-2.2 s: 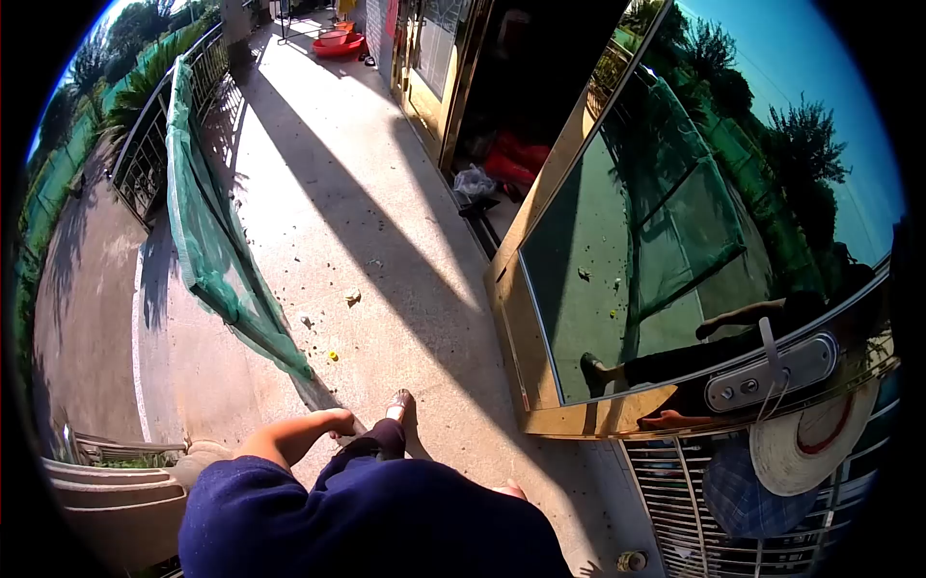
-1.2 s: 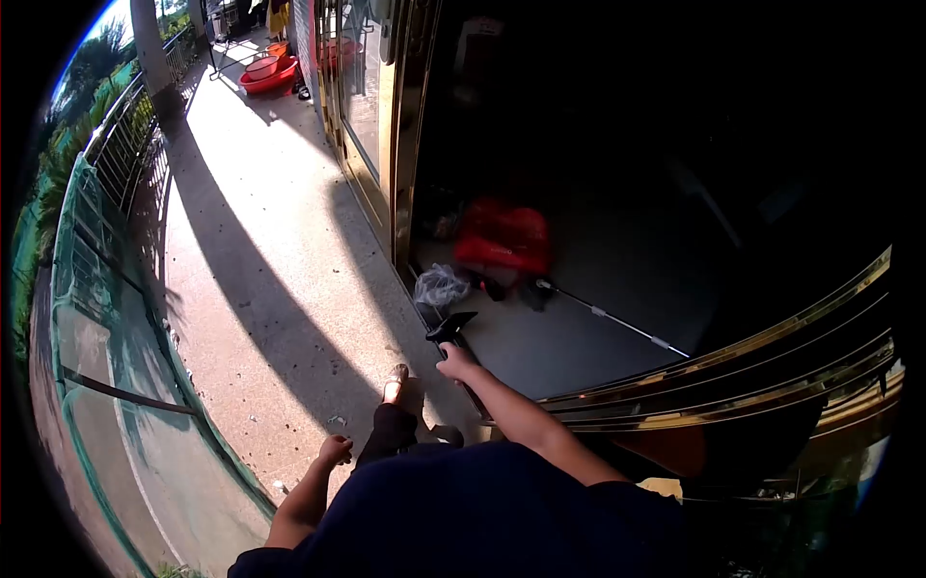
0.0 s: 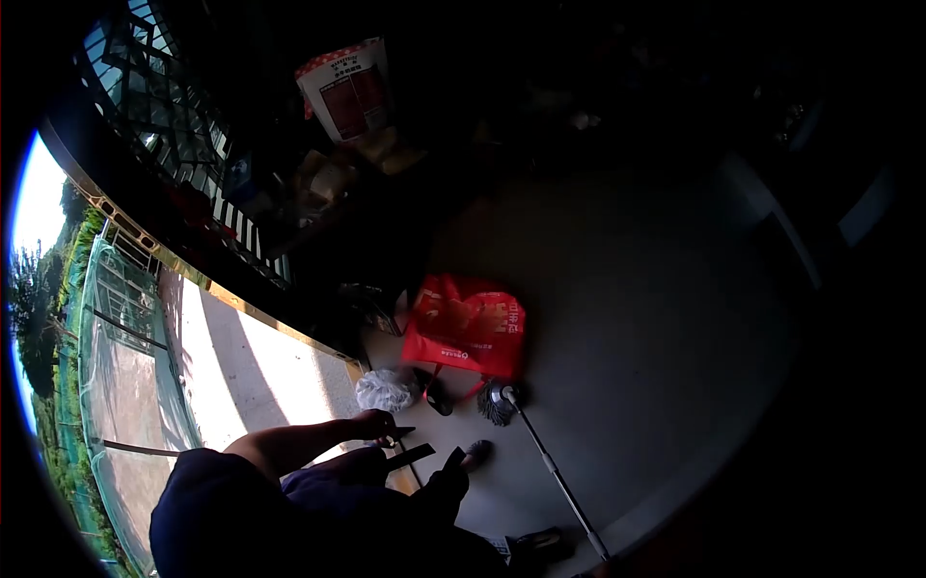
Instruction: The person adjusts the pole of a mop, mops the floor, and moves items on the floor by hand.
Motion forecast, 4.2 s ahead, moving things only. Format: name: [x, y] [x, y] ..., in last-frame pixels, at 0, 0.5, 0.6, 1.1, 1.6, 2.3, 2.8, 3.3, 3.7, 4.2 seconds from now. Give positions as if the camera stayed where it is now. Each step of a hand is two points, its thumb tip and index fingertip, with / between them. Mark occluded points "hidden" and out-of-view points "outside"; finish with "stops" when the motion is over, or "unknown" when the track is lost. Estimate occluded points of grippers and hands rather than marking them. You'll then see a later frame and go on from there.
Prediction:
spin mop with metal pole: [553, 468] [630, 442] [653, 418] [603, 281] [474, 237] [402, 251] [372, 226] [390, 271] [391, 313] [420, 389]
left hand: [392, 431]/[388, 435] [386, 420]/[379, 430] [384, 420]/[381, 430] [430, 380]/[429, 384] [540, 323]/[539, 324] [399, 314]/[397, 310] [343, 254]/[349, 251] [383, 303]/[390, 304] [402, 359]/[407, 359] [466, 506]/[435, 501]
right hand: [590, 572]/[616, 558] [721, 493]/[725, 493] [749, 455]/[753, 455] [670, 339]/[676, 339] [531, 247]/[534, 254] [362, 268]/[364, 268] [347, 250]/[350, 248] [382, 299]/[383, 298] [393, 351]/[396, 351] [396, 416]/[401, 411]

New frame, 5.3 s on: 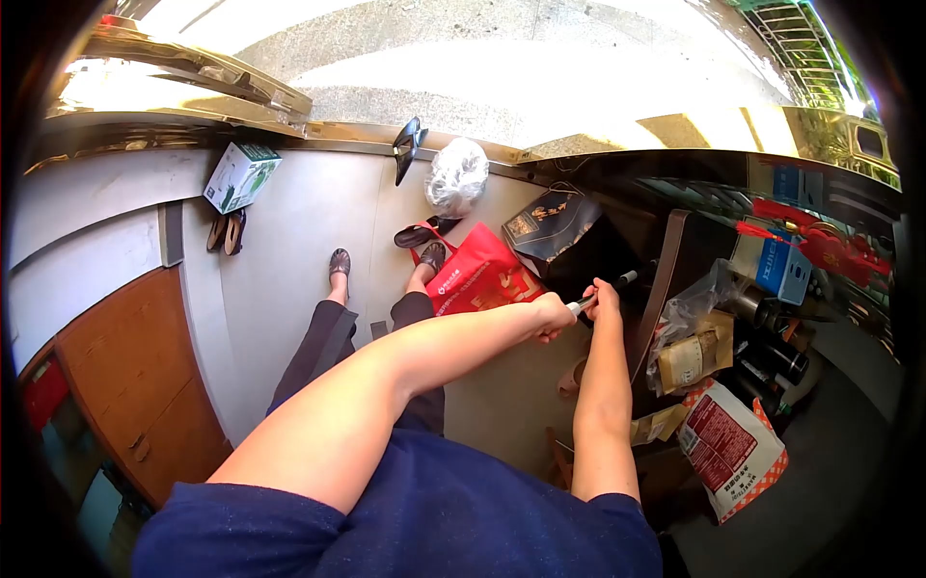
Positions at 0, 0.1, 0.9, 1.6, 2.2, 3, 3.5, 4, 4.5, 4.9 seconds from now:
spin mop with metal pole: [608, 290] [599, 283] [497, 346] [442, 362] [605, 316] [543, 349] [523, 408] [562, 427] [577, 341] [530, 351]
left hand: [572, 322]/[563, 324] [567, 313]/[554, 317] [437, 442]/[433, 437] [317, 447]/[325, 436] [451, 322]/[452, 308] [297, 298]/[303, 295] [284, 290]/[290, 289] [283, 279]/[287, 277] [264, 300]/[268, 297] [254, 295]/[258, 293]
right hand: [595, 279]/[593, 284] [587, 271]/[589, 276] [493, 336]/[494, 343] [436, 340]/[430, 344] [607, 298]/[606, 304] [514, 389]/[520, 401] [505, 496]/[504, 502] [532, 509]/[522, 503] [537, 355]/[538, 371] [495, 359]/[498, 380]

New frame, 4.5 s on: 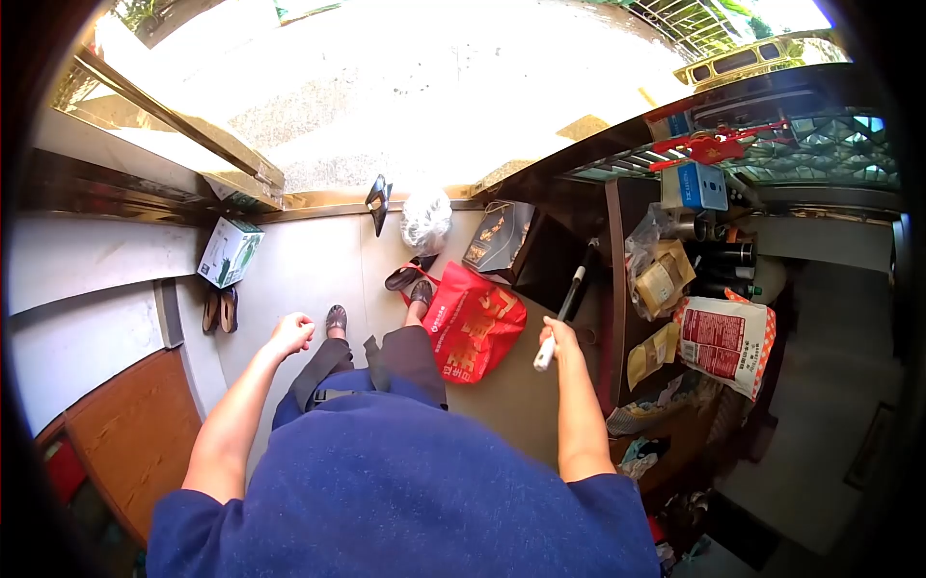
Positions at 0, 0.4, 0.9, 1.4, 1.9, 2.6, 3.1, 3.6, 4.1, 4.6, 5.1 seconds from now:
spin mop with metal pole: [572, 293] [546, 292] [527, 365] [595, 340] [577, 306] [524, 396] [587, 347] [569, 305] [525, 352] [539, 403] [575, 306]
left hand: [311, 326]/[312, 325] [302, 321]/[304, 321] [297, 302]/[299, 302] [292, 305]/[295, 306] [311, 318]/[314, 318] [294, 313]/[296, 313] [293, 322]/[294, 321] [303, 323]/[304, 323] [293, 309]/[295, 308] [295, 314]/[297, 313] [512, 350]/[496, 355]
right hand: [546, 317]/[552, 327] [524, 309]/[531, 324] [516, 438]/[520, 450] [564, 397]/[566, 405] [546, 346]/[553, 354] [505, 475]/[507, 483] [555, 404]/[559, 413] [531, 335]/[538, 348] [484, 401]/[488, 414] [507, 489]/[509, 498] [526, 358]/[524, 363]

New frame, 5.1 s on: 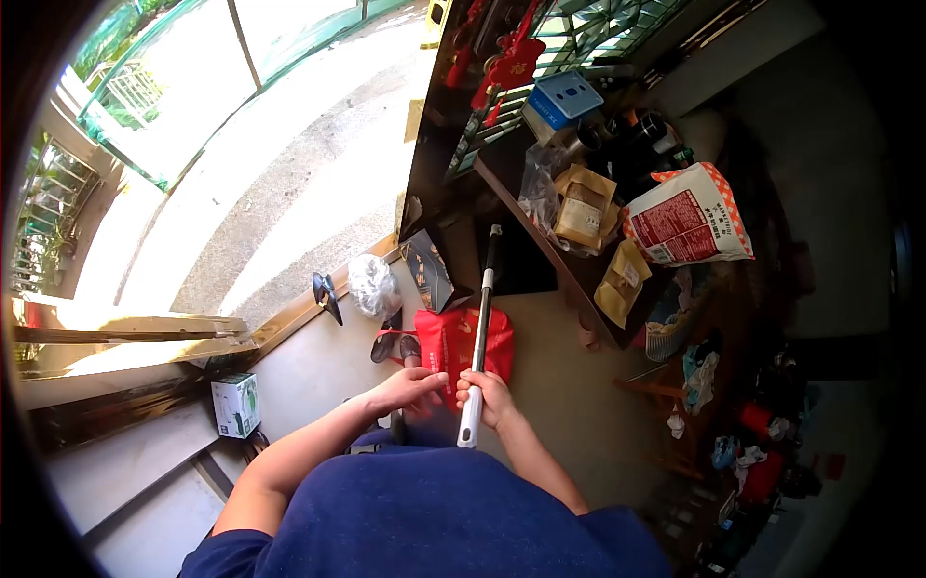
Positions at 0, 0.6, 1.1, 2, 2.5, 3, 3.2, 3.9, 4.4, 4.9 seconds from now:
spin mop with metal pole: [485, 301] [447, 282] [421, 296] [421, 306] [390, 332] [432, 298] [445, 291] [361, 384] [429, 361] [486, 329]
left hand: [440, 377]/[438, 385] [443, 330]/[436, 332] [381, 410]/[370, 398] [366, 415]/[368, 412] [326, 456]/[322, 440] [351, 414]/[353, 399] [411, 346]/[410, 339] [256, 498]/[256, 461] [324, 453]/[331, 410] [426, 385]/[435, 356]
right hand: [467, 373]/[467, 378] [444, 266]/[447, 272] [389, 315]/[396, 318] [408, 311]/[412, 314] [360, 350]/[360, 353] [402, 308]/[400, 312] [432, 277]/[428, 280] [321, 380]/[323, 384] [397, 356]/[392, 361] [476, 317]/[470, 319]

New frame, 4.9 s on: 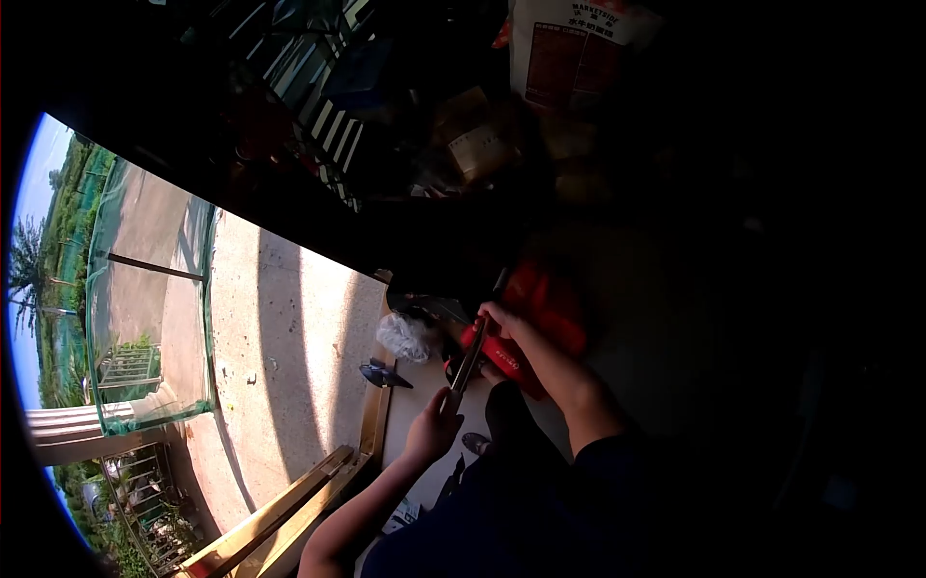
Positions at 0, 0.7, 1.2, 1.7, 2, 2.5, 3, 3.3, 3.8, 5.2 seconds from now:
spin mop with metal pole: [486, 321] [546, 324] [524, 361] [583, 257] [564, 270] [547, 338] [554, 369] [592, 301] [630, 323] [659, 242]
left hand: [462, 421]/[451, 391] [513, 437]/[515, 395] [441, 493]/[433, 472] [572, 298]/[565, 303] [537, 347]/[537, 330] [517, 441]/[506, 422] [485, 490]/[477, 468] [546, 402]/[540, 374] [596, 431]/[591, 428] [726, 313]/[703, 310]
right hand: [478, 312]/[475, 317] [524, 324]/[525, 322] [468, 392]/[467, 394] [564, 249]/[561, 253] [539, 270]/[538, 275] [513, 339]/[510, 342] [504, 389]/[502, 395] [548, 311]/[545, 316] [589, 348]/[587, 350] [645, 262]/[647, 265]

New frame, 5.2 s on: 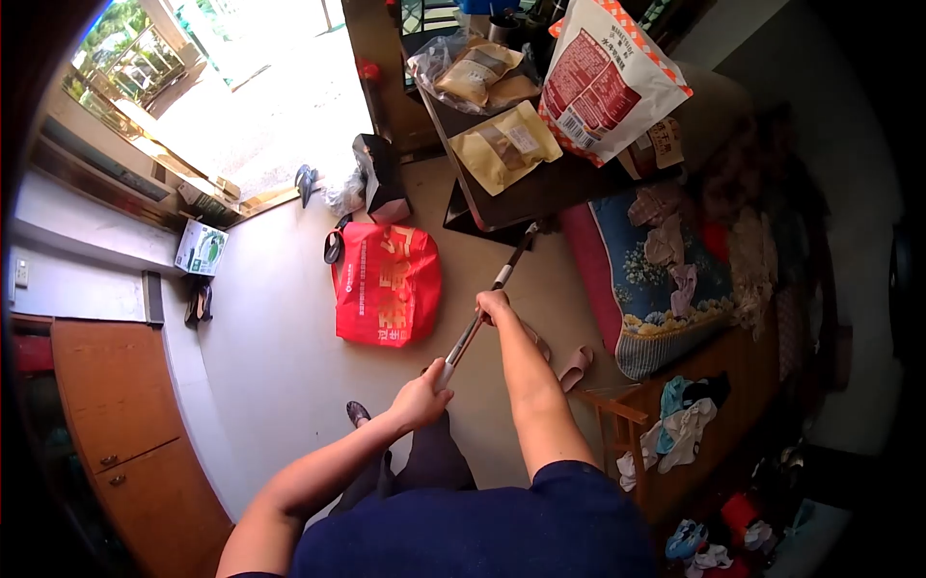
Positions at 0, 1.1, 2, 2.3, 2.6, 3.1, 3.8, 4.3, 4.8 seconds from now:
spin mop with metal pole: [498, 285] [275, 530] [343, 273] [370, 206] [383, 145] [245, 144] [417, 141] [296, 153] [365, 144]
red tote bag: [386, 283] [322, 319] [336, 302] stops
left hand: [450, 396]/[440, 362] outside [291, 415]/[290, 380] [318, 287]/[320, 265] [324, 178]/[334, 172] [164, 209]/[176, 190] [382, 164]/[387, 158] [222, 241]/[229, 220] [320, 186]/[324, 172]
right hand: [480, 302]/[479, 306] [261, 533]/[265, 539] [363, 282]/[365, 287] [392, 214]/[394, 217] [402, 162]/[400, 167] [275, 172]/[274, 178] [440, 151]/[437, 155] [296, 192]/[296, 197] [392, 164]/[390, 166]

